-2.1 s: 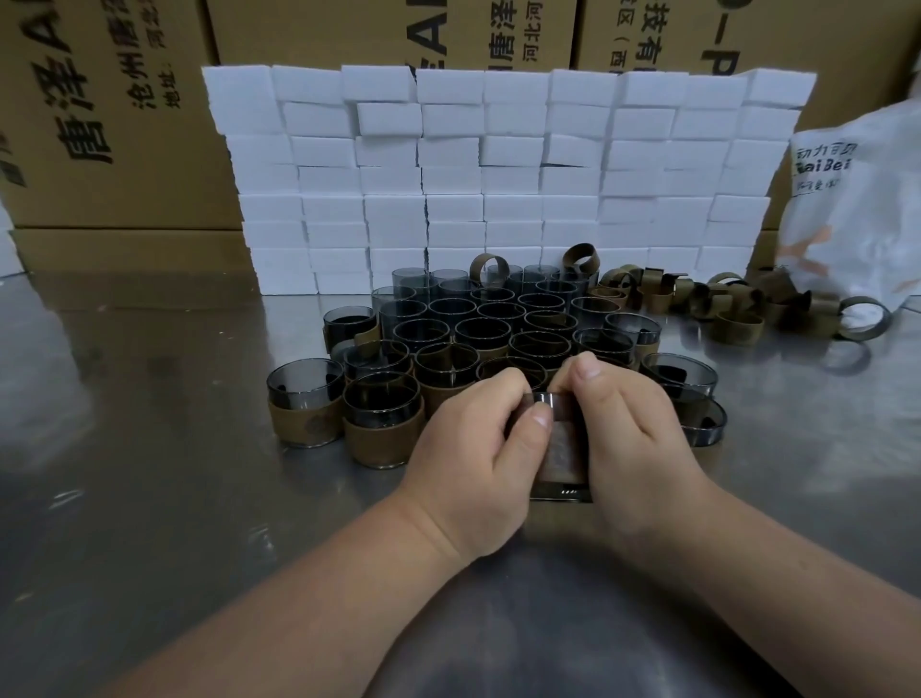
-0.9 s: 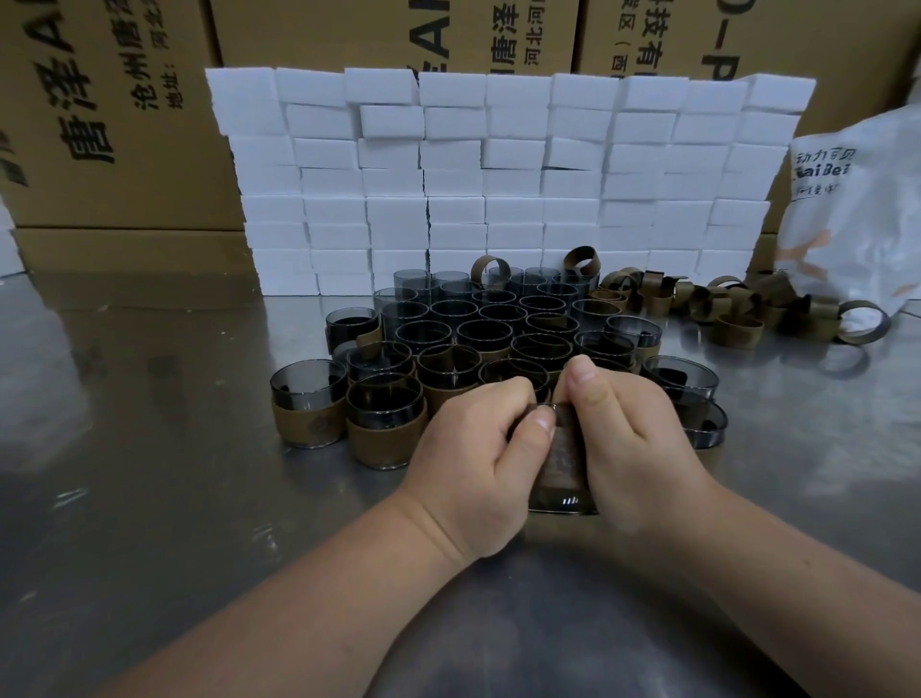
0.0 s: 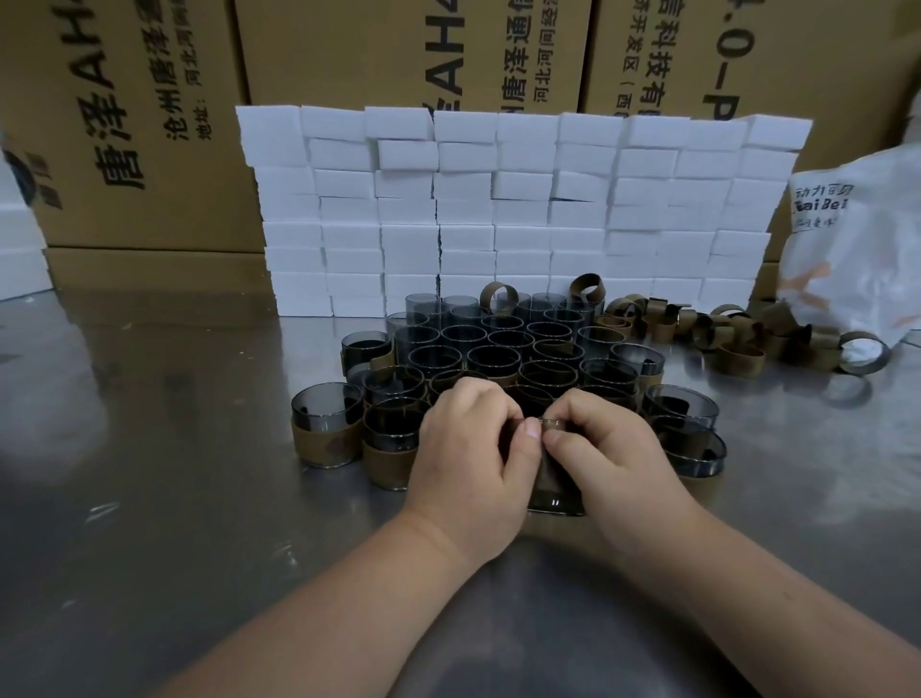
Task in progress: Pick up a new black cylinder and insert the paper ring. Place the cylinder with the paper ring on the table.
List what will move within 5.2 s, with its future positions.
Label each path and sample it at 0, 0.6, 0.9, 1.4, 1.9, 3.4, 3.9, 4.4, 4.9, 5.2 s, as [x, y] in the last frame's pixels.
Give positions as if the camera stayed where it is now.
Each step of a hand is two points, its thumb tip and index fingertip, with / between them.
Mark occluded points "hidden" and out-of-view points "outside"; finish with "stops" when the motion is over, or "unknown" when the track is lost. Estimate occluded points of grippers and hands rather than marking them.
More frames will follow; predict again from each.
dark glass cylinder with brown paper ring: [555, 466] [598, 334] [712, 355] [665, 378] stops
dark glass cylinder: [600, 341] [600, 341] [600, 341] [600, 341] [600, 341] [600, 341] [602, 336] [604, 330] [582, 293] [558, 274]
brown paper ring: [740, 360] [740, 360] [740, 360] [740, 360] [740, 360] hidden hidden hidden hidden [610, 319]
left hand: [528, 414]/[517, 429] [539, 416]/[527, 356] [545, 432]/[542, 389] [542, 435]/[538, 391] [545, 438]/[542, 383] [547, 438]/[544, 387] [546, 440]/[544, 389] [541, 441]/[538, 392] [542, 440]/[537, 387] [547, 423]/[500, 338]
right hand: [541, 432]/[534, 442] [592, 315]/[587, 318] [705, 328]/[694, 330] [662, 362]/[660, 373] [747, 401]/[751, 389] [588, 320]/[600, 324] [609, 355]/[613, 356] [597, 336]/[612, 335] [586, 302]/[606, 302] [589, 275]/[587, 291]

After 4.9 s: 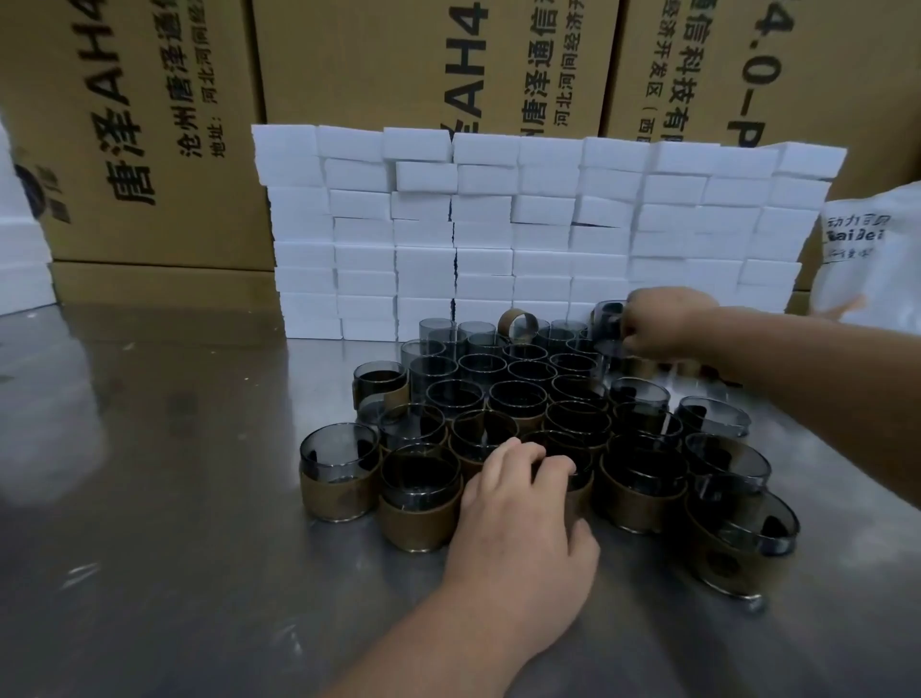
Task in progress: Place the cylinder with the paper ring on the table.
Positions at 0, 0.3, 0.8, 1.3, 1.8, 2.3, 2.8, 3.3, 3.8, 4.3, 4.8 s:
dark glass cylinder: [614, 328] [615, 321] [642, 491] [648, 488] [756, 551] [535, 435] [545, 440] [663, 490] [714, 493] stops
brown paper ring: hidden [657, 364] [688, 538] [691, 553] [673, 588] [584, 482] [617, 456] [687, 515] [698, 489] [642, 478] [639, 471]
left hand: [582, 501]/[573, 437] [589, 483]/[535, 383] [630, 502]/[552, 390] [646, 500]/[563, 387] [725, 531]/[618, 395] [529, 415]/[497, 396] [571, 417]/[495, 392] [629, 492]/[552, 372] [664, 551]/[594, 393] [619, 489]/[570, 389] [602, 472]/[576, 389]
right hand: [616, 337]/[639, 338] [636, 316]/[634, 334] [666, 476]/[653, 475] [680, 447]/[693, 508] [696, 416]/[609, 461] [597, 556]/[582, 457] [625, 514]/[649, 426] [723, 493]/[682, 406] [732, 477]/[672, 414] [644, 479]/[672, 395] [633, 507]/[663, 403]

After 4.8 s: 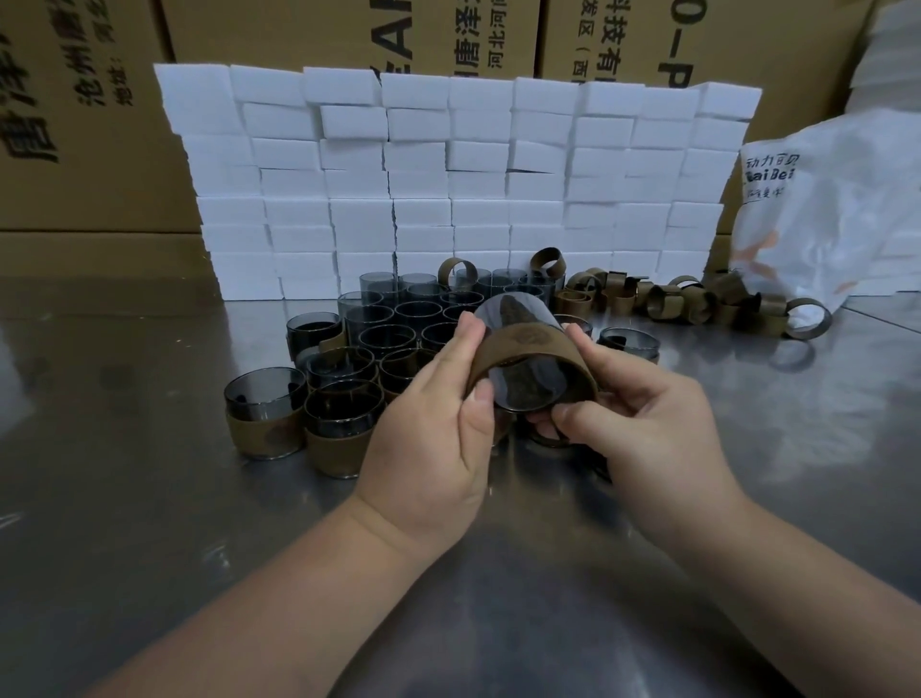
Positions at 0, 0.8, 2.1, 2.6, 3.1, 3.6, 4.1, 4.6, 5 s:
dark glass cylinder: [524, 350] [522, 366] [529, 381] [525, 423] [536, 442] [533, 448] [532, 455] [538, 467] [539, 471]
brown paper ring: [532, 377] [528, 373] [529, 381] [527, 416] [539, 436] [534, 442] [533, 461] [539, 475] [541, 478]
left hand: [489, 373]/[478, 309] [483, 358]/[485, 322] [483, 361]/[525, 344] [504, 395]/[512, 393] [520, 413]/[501, 424] [517, 414]/[492, 432] [492, 383]/[493, 441] [496, 385]/[504, 449] [505, 380]/[498, 454]
right hand: [528, 409]/[551, 313] [540, 394]/[552, 332] [572, 375]/[525, 347] [545, 375]/[502, 363] [542, 384]/[537, 423] [560, 393]/[544, 433] [545, 400]/[509, 421] [547, 391]/[537, 441] [547, 387]/[531, 442]

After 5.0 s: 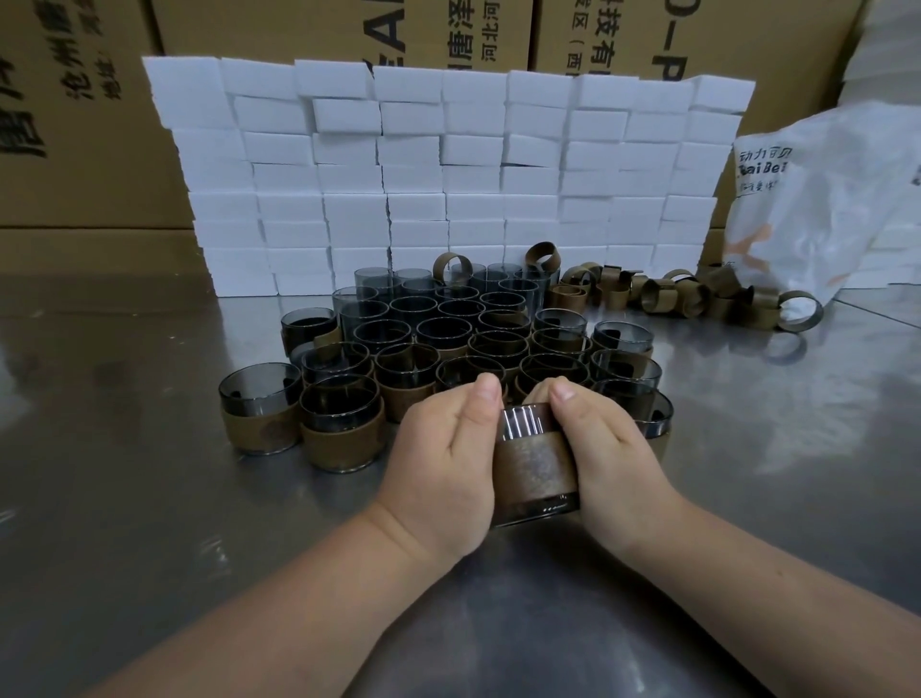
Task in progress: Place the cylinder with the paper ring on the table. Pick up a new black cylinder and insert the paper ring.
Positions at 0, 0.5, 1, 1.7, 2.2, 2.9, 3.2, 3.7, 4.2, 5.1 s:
dark glass cylinder: [534, 462] [533, 465] [495, 440] [485, 426] [491, 434] [503, 468] [502, 471] [500, 469] [500, 426] [560, 287]
brown paper ring: [535, 469] [535, 469] [492, 449] [482, 440] [487, 440] [503, 465] [501, 468] [500, 463] [492, 431] [559, 295]
left hand: [499, 372]/[493, 446] [494, 374]/[494, 448] [441, 358]/[459, 407] [442, 366]/[480, 367] [450, 369]/[490, 385] [504, 399]/[491, 441] [503, 397]/[489, 448] [497, 394]/[491, 441] [454, 365]/[495, 370] [500, 395]/[490, 435]
right hand: [541, 379]/[526, 434] [538, 379]/[527, 436] [497, 428]/[481, 394] [498, 414]/[503, 417] [512, 391]/[510, 422] [539, 383]/[506, 448] [543, 383]/[533, 456] [538, 385]/[536, 461] [520, 409]/[507, 414] [579, 277]/[591, 293]

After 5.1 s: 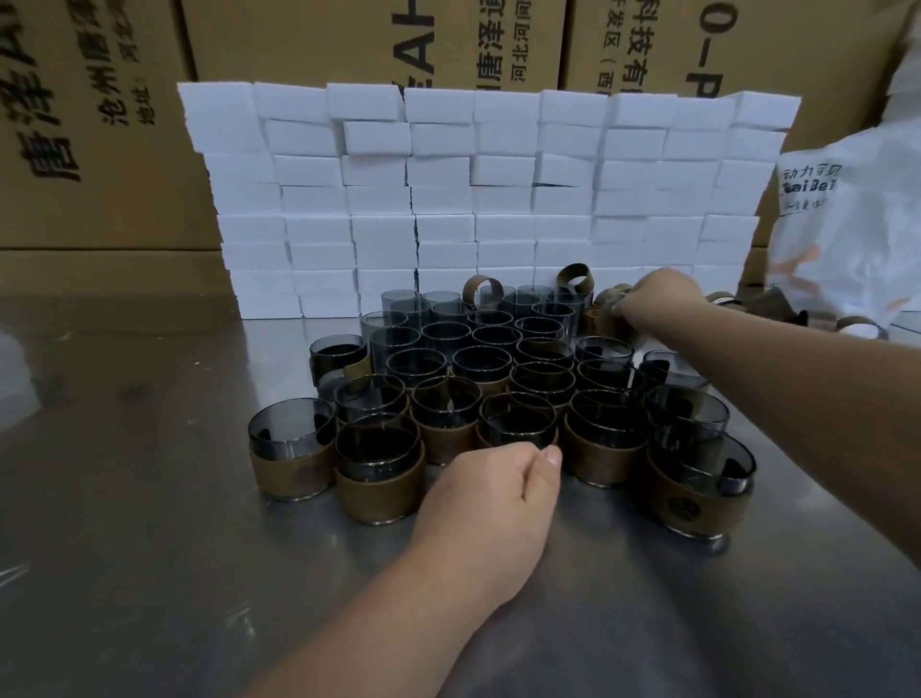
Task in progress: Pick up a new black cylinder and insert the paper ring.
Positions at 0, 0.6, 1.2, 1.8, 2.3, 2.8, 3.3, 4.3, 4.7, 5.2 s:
dark glass cylinder: [610, 317] [590, 331] stops
brown paper ring: [610, 325] [592, 337] stops
brown paper ring: hidden hidden hidden hidden hidden hidden hidden [531, 268] [514, 294] [518, 292]
left hand: [558, 444]/[541, 483] [551, 448]/[535, 482] [563, 468]/[526, 499] [563, 467]/[537, 474] [565, 466]/[538, 483] [562, 467]/[534, 471] [556, 463]/[526, 473] [556, 455]/[527, 485] stops
right hand: [621, 303]/[634, 319] [641, 297]/[648, 321] [690, 326]/[705, 286] [679, 334]/[687, 311] [678, 325]/[702, 313] [679, 318]/[699, 324] [670, 334]/[685, 314] [550, 258]/[547, 289] [530, 284]/[543, 294] [548, 291]/[541, 288]

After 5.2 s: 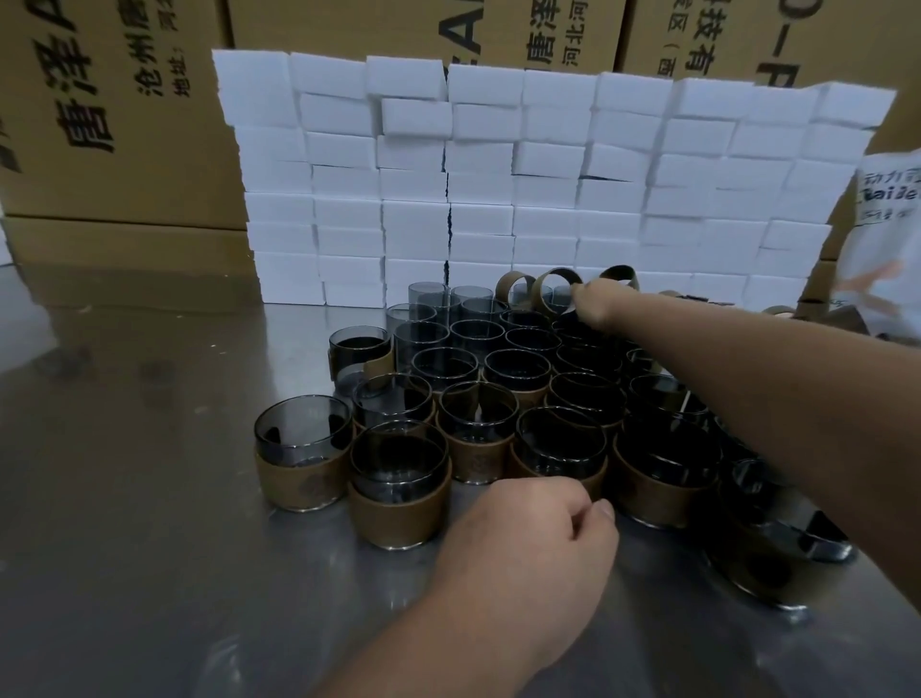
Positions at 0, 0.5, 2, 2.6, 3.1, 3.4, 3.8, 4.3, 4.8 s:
dark glass cylinder: [581, 325] [592, 250] [615, 415] [633, 413] [637, 411] [622, 407] [629, 401] [627, 423] [631, 430]
brown paper ring: [558, 292] [634, 159] [714, 494] [726, 492] [661, 465] [624, 439] [631, 430] stops
left hand: [609, 492]/[577, 517] [597, 469]/[586, 494] [644, 471]/[555, 334] [654, 514]/[619, 337] [630, 470]/[572, 353] [574, 439]/[555, 353] [583, 432]/[566, 343] [572, 415]/[593, 362] [585, 402]/[571, 358]
right hand: [592, 293]/[583, 290] [653, 177]/[613, 211] [689, 456]/[678, 469] [693, 448]/[685, 446] [664, 448]/[636, 367] [612, 512]/[649, 355] [639, 490]/[657, 347] [648, 478]/[642, 367] [638, 447]/[649, 381]

